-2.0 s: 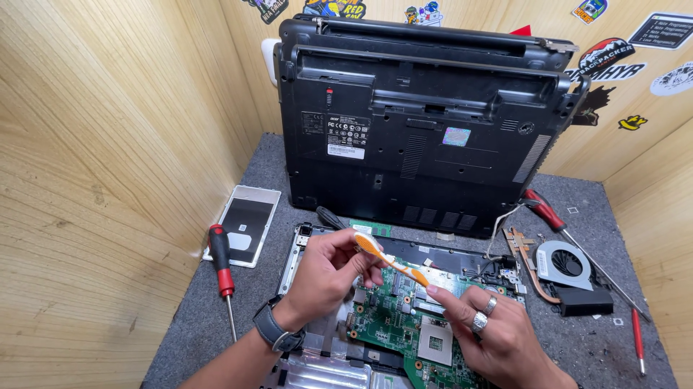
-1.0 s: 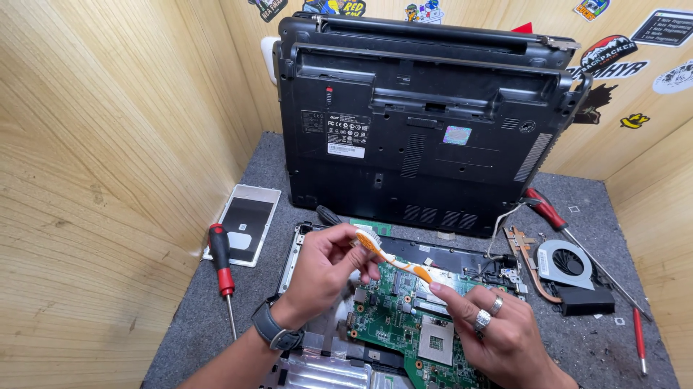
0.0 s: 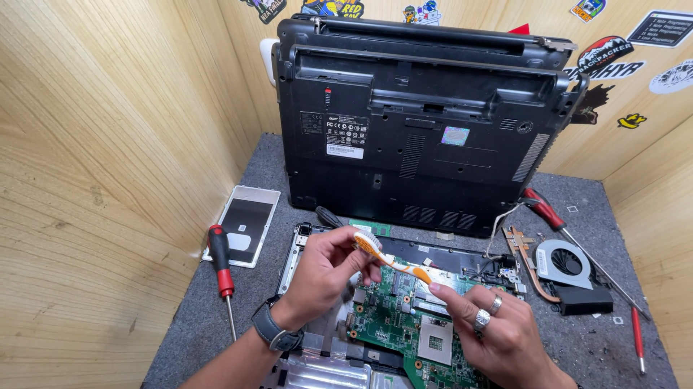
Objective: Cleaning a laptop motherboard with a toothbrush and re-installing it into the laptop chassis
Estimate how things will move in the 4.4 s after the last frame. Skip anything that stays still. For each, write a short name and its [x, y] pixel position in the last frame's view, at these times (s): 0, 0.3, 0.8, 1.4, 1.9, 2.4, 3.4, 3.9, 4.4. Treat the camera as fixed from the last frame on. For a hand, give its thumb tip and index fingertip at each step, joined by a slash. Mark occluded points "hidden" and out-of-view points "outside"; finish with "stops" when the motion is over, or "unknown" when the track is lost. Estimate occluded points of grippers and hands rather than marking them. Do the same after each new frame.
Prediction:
orange and white toothbrush: [421, 274] [421, 275] [420, 276] [420, 277] [420, 278] [421, 276] [433, 269] [439, 272] [444, 272]
left hand: [371, 248]/[380, 252] [371, 249]/[379, 252] [369, 249]/[378, 249] [379, 262]/[387, 261] [370, 252]/[378, 256] [363, 248]/[371, 253] [361, 247]/[362, 263] [362, 247]/[359, 261] [365, 248]/[365, 263]
right hand: [452, 307]/[437, 286] [452, 307]/[437, 285] [451, 308]/[437, 287] [451, 307]/[435, 287] [452, 308]/[436, 287] [454, 307]/[438, 286] [467, 296]/[454, 265] [470, 304]/[456, 275] [476, 299]/[463, 273]

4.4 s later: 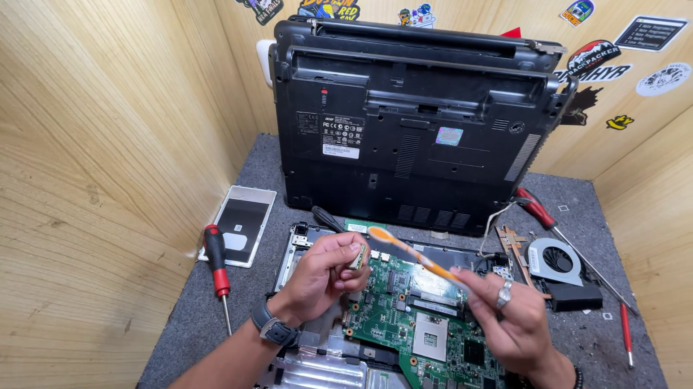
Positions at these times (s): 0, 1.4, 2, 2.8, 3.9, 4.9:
small wireless card: [357, 257] [363, 242] [372, 250] [375, 265] [372, 263] [374, 271]
left hand: [360, 247]/[360, 262] [366, 245]/[366, 240] [371, 252]/[375, 240] [378, 258]/[384, 248] [377, 257]/[383, 247] [379, 262]/[387, 253]
right hand: [470, 297]/[457, 271] [471, 287]/[468, 274] [461, 284]/[442, 261] [465, 281]/[458, 269] [464, 283]/[458, 271] [461, 286]/[456, 274]

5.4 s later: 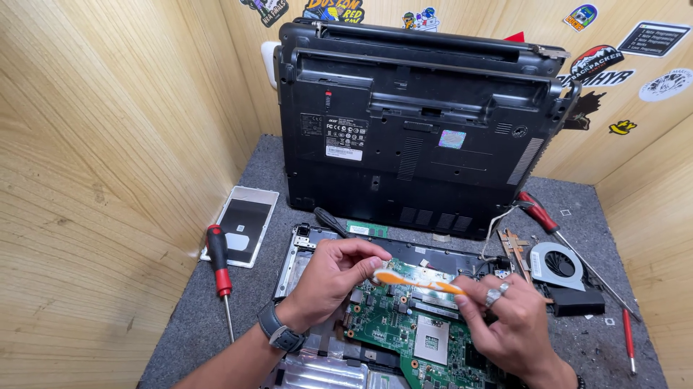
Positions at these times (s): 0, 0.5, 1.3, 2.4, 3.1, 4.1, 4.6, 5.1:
orange and white toothbrush: [445, 287] [447, 284] [462, 281] [457, 284] [453, 283] [452, 281] [452, 286] [461, 274]
small wireless card: [380, 269] [377, 272] [383, 293] [382, 290] [384, 278] stops
left hand: [382, 263]/[390, 257] [381, 260]/[389, 255] [394, 283]/[400, 282] [390, 276]/[399, 276] [387, 270]/[395, 265] [385, 268]/[395, 264] stops
right hand: [458, 295]/[454, 285] [464, 292]/[456, 282] [472, 287]/[466, 279] [466, 292]/[458, 279] [466, 289]/[459, 282] [464, 290]/[459, 282] [465, 291]/[460, 283] [475, 286]/[471, 277]

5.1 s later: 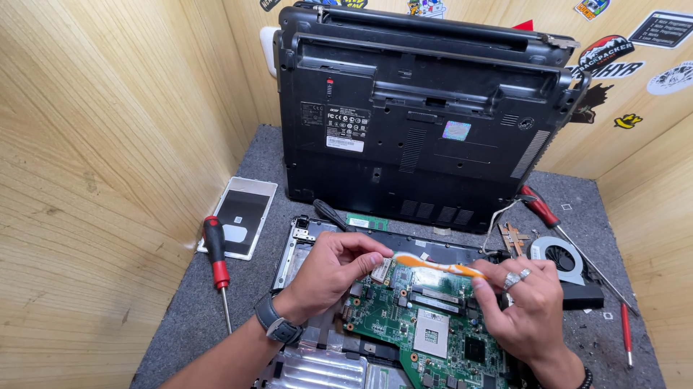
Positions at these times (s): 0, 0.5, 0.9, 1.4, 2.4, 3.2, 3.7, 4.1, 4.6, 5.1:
orange and white toothbrush: [462, 269] [454, 284] [450, 287] [463, 275] [462, 272] [453, 280] [446, 284] [452, 279] [451, 278] [446, 285]
right hand: [476, 281]/[472, 272] [468, 288]/[464, 277] [465, 289]/[461, 280] [476, 284]/[472, 274] [474, 283]/[469, 277] [464, 288]/[459, 280] [461, 288]/[457, 280] [466, 286]/[460, 278] [463, 287]/[459, 279] [459, 289]/[454, 279]

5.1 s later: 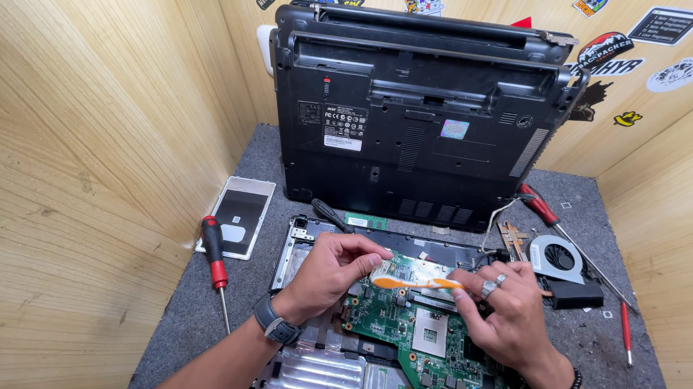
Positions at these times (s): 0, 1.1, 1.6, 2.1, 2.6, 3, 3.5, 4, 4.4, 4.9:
orange and white toothbrush: [444, 283] [439, 286] [467, 263] [463, 268] [456, 274] [454, 277] [445, 312] [442, 346] [577, 241] [573, 235]
small wireless card: [380, 268] [377, 259] [378, 252] [384, 256] [385, 257] [378, 260] [409, 287] [424, 306] [555, 250] [553, 253]
left hand: [383, 258]/[393, 256] [377, 247]/[386, 243] [377, 249]/[385, 234] [379, 253]/[381, 241] [381, 256]/[381, 244] [378, 251]/[388, 240] [401, 290]/[409, 254] [411, 332]/[423, 285] [404, 307]/[402, 273] [393, 352]/[408, 268]
right hand: [458, 287]/[453, 278] [458, 288]/[454, 277] [482, 274]/[476, 266] [474, 279]/[470, 270] [472, 281]/[466, 272] [469, 283]/[464, 277] [446, 316]/[444, 289] [436, 314]/[435, 312] [573, 250]/[573, 271] [567, 244]/[576, 247]

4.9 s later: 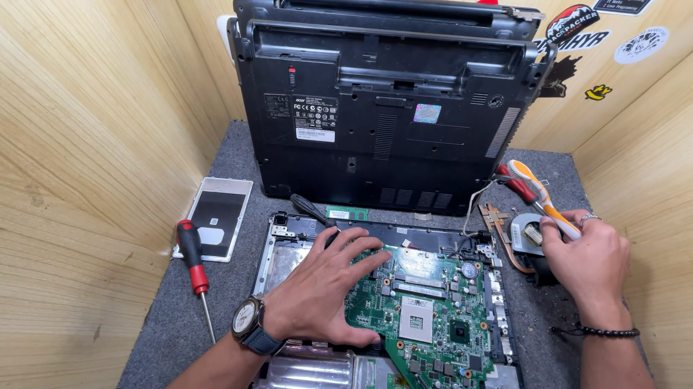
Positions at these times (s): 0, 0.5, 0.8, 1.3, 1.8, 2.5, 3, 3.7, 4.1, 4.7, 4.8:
orange and white toothbrush: [552, 213] [468, 277] [462, 277] [471, 276] [484, 276] [447, 275] [454, 274] [453, 277] [465, 279] [477, 254] [466, 279]
left hand: [379, 343]/[391, 258] [375, 342]/[390, 245] [373, 341]/[389, 250] [372, 342]/[390, 253] [372, 340]/[387, 257] [372, 341]/[388, 257] [373, 341]/[390, 256] [373, 342]/[394, 260] [372, 340]/[397, 271] stops
right hand: [547, 222]/[556, 224] [468, 273]/[499, 269] [462, 277]/[493, 265] [472, 278]/[500, 268] [482, 276]/[512, 270] [453, 273]/[487, 273] [456, 273]/[490, 273] [461, 275]/[494, 269] [471, 278]/[500, 265] [466, 268]/[461, 261] [469, 282]/[447, 268]

